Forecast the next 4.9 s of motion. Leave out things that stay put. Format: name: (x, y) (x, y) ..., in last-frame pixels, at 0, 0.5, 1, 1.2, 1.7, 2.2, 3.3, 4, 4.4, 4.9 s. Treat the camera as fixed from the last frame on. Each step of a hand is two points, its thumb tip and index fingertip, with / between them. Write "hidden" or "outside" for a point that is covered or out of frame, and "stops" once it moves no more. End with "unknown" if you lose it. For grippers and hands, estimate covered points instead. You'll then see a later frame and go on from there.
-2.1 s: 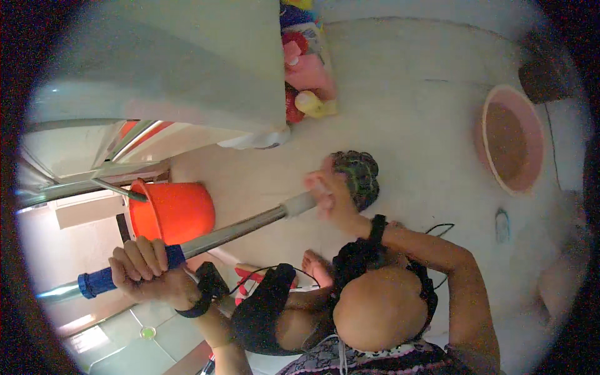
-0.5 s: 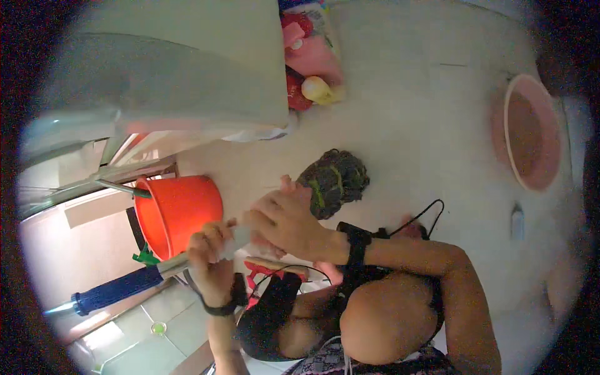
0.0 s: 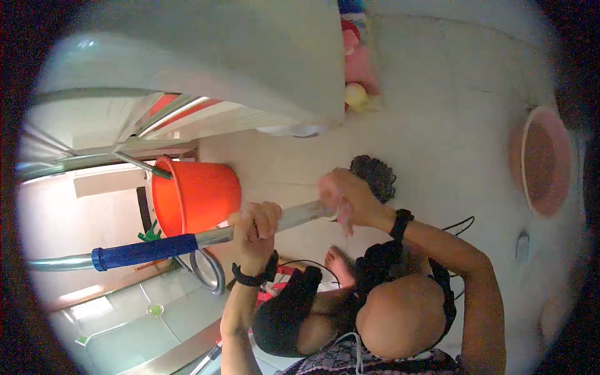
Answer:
mop with dark blue grip and grey-green head: (234, 232) (228, 214) (227, 207) (226, 209) (238, 197) (255, 219) (242, 185) (254, 184) (249, 188) (259, 189)
pink cleaning rag: (336, 199) (335, 198) (332, 210) (288, 214) (348, 197) (337, 202) (317, 186) (361, 195) (355, 187) (358, 202)
left hand: (242, 217)/(254, 237) (250, 196)/(260, 217) (243, 186)/(266, 200) (239, 186)/(263, 204) (268, 194)/(276, 181) (286, 217)/(286, 218) (245, 165)/(266, 180) (258, 165)/(277, 186) (250, 168)/(272, 188) (269, 173)/(284, 190)
right hand: (323, 208)/(317, 190) (323, 201)/(316, 189) (330, 217)/(323, 185) (286, 225)/(280, 187) (350, 208)/(329, 185) (336, 217)/(312, 202) (314, 198)/(307, 169) (356, 203)/(360, 174) (347, 202)/(348, 178) (350, 205)/(348, 180)

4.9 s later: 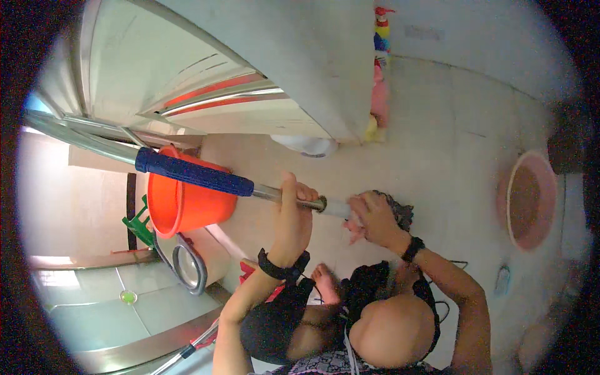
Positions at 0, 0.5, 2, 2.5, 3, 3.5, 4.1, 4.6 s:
mop with dark blue grip and grey-green head: (269, 193) (269, 196) (140, 292) (145, 312) (156, 320) (174, 320) (174, 311) (174, 314)
pink cleaning rag: (357, 221) (383, 220) (395, 217) (394, 223) (394, 221) (404, 217) (382, 190) (362, 214)
left hand: (287, 178)/(297, 197) (287, 181)/(298, 194) (140, 273)/(151, 270) (150, 292)/(156, 287) (154, 303)/(160, 300) (179, 302)/(190, 300) (193, 294)/(197, 295) (187, 296)/(188, 295)
right hand: (349, 224)/(351, 199) (380, 222)/(379, 204) (389, 225)/(385, 204) (391, 224)/(385, 214) (388, 214)/(387, 213) (396, 221)/(398, 209) (405, 186)/(379, 172) (359, 217)/(350, 201)

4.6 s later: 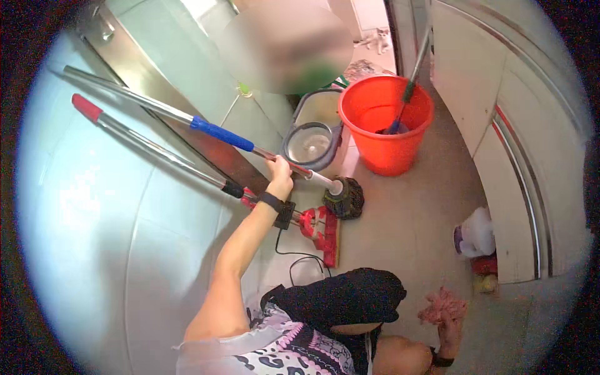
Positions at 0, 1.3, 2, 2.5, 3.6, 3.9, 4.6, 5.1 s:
mop with light blue grips and purple head: (420, 58) (415, 61) (421, 61) (360, 47) outside (378, 36) (443, 109) (470, 148)
pink cleaning rag: (443, 307) (450, 345) (446, 351) (443, 355) (436, 352) (435, 356) (438, 356) (469, 337)
left hand: (278, 154)/(276, 153) (407, 72)/(404, 71) (420, 69)/(416, 67) (369, 51)/(372, 63) outside (398, 18)/(383, 48) (456, 112)/(447, 120) (474, 159)/(468, 157)
right hand: (445, 309)/(447, 293) (455, 316)/(454, 314) (463, 309)/(462, 311) (454, 313)/(453, 314) (444, 346)/(438, 350) (440, 349)/(439, 350) (433, 350)/(441, 350) (467, 341)/(485, 326)

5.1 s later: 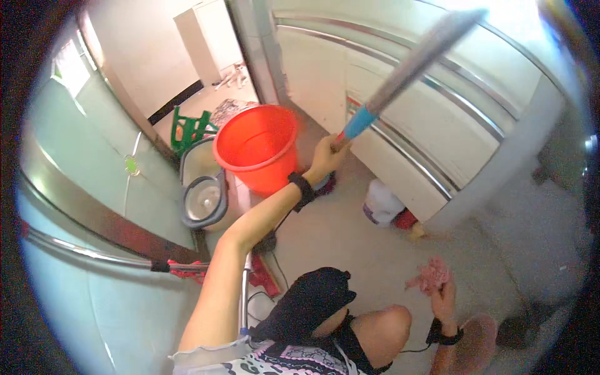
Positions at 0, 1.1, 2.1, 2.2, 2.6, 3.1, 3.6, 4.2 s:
mop with light blue grips and purple head: (342, 139) (409, 246) (401, 260) (401, 260) (418, 261) (412, 259) (418, 262) (422, 263)
pink cleaning rag: (430, 276) (491, 332) (475, 329) (470, 324) (501, 334) (472, 322) (485, 346) (506, 347)
left hand: (349, 146)/(344, 147) (420, 266)/(423, 255) (407, 273)/(408, 267) (407, 274)/(408, 267) (406, 273)/(408, 267) (404, 272)/(406, 265) (408, 274)/(409, 267) (416, 277)/(417, 270)
right hand: (431, 279)/(438, 260) (489, 331)/(499, 329) (469, 320)/(477, 316) (461, 315)/(470, 312) (493, 335)/(499, 329) (465, 318)/(472, 316) (504, 349)/(499, 343) (516, 345)/(519, 337)

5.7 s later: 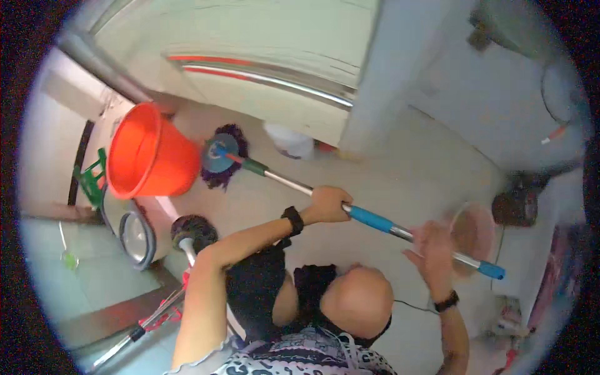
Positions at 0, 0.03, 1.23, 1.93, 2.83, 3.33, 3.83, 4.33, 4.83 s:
mop with light blue grips and purple head: (345, 207) (351, 208) (351, 195) (354, 202) (393, 186) (425, 191) (431, 206) (437, 218) (426, 211)
pink cleaning rag: (429, 242) (420, 240) (460, 226) (389, 206) (471, 220) (440, 192) (456, 205) (525, 216) (416, 222)
left hand: (354, 215)/(350, 207) (357, 218)/(353, 209) (349, 202)/(343, 196) (353, 208)/(349, 200) (393, 200)/(393, 189) (425, 205)/(428, 186) (406, 216)/(397, 209) (405, 232)/(389, 225) (387, 227)/(401, 207)
right hand: (417, 249)/(425, 229) (405, 250)/(412, 230) (450, 231)/(457, 216) (385, 223)/(389, 201) (492, 220)/(488, 203) (440, 190)/(451, 187) (450, 207)/(448, 194) (516, 209)/(519, 188) (412, 225)/(412, 207)

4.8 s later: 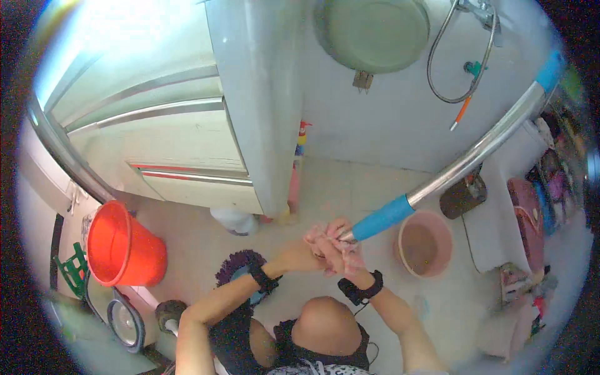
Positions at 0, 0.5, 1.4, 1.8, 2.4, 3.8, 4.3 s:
mop with light blue grips and purple head: (347, 236) (353, 227) (380, 189) (361, 173) (314, 194) (183, 261) (177, 267)
pink cleaning rag: (334, 246) (357, 226) (354, 232) (356, 222) (328, 251) (288, 269) (294, 270)
left hand: (325, 262)/(331, 243) (337, 254)/(332, 245) (346, 211)/(334, 166) (392, 144)/(378, 147) (366, 157)/(361, 167) (137, 236)/(144, 248) (129, 253)/(133, 262)
right hand: (329, 248)/(327, 237) (361, 219)/(354, 218) (369, 211)/(354, 209) (355, 204)/(340, 202) (323, 246)/(321, 235) (283, 271)/(279, 261) (279, 269)/(288, 274)

